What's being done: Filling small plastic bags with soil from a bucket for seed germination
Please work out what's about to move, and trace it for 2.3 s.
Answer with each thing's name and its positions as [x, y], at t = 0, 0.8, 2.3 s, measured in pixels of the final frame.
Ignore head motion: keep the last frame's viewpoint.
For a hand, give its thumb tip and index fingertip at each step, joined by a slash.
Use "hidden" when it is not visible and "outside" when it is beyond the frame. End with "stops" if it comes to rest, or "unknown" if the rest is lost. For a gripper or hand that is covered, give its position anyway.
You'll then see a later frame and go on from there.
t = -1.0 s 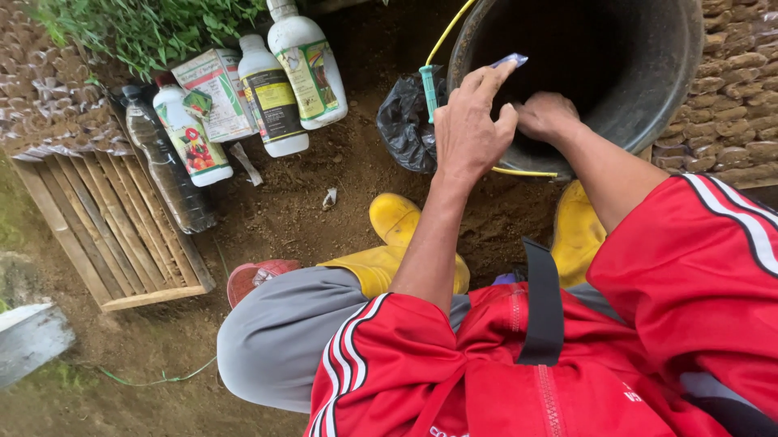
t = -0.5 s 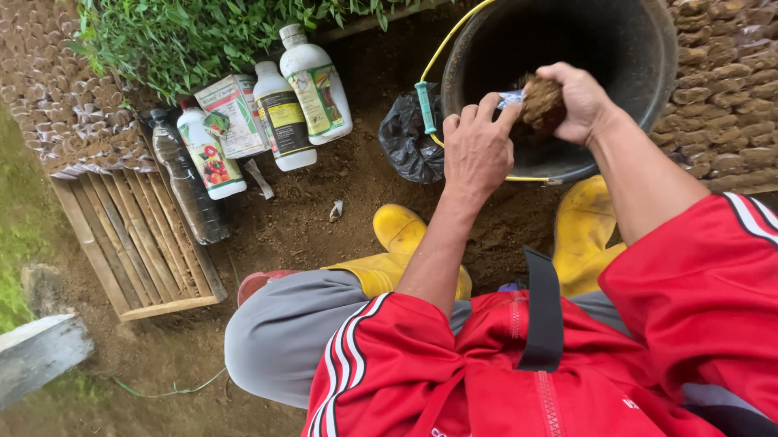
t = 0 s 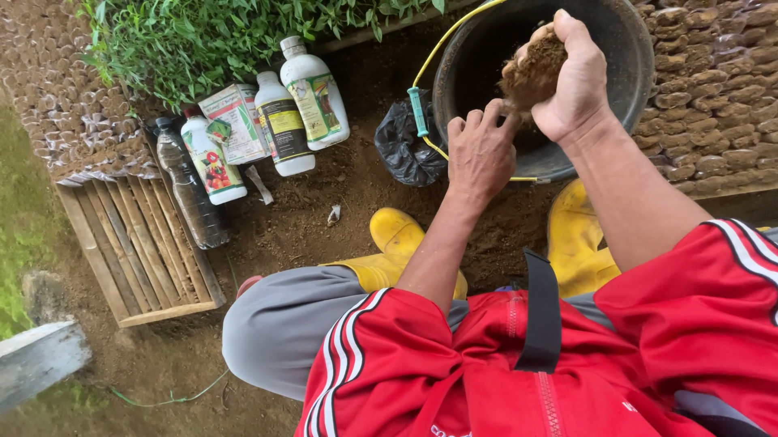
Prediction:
handful of brown soil: [535, 70] [522, 85] hidden
left hand: [497, 138]/[513, 118] [500, 126]/[514, 101] [517, 124]/[514, 80]
right hand: [559, 14]/[543, 42] [540, 101]/[511, 62] [512, 117]/[495, 85]

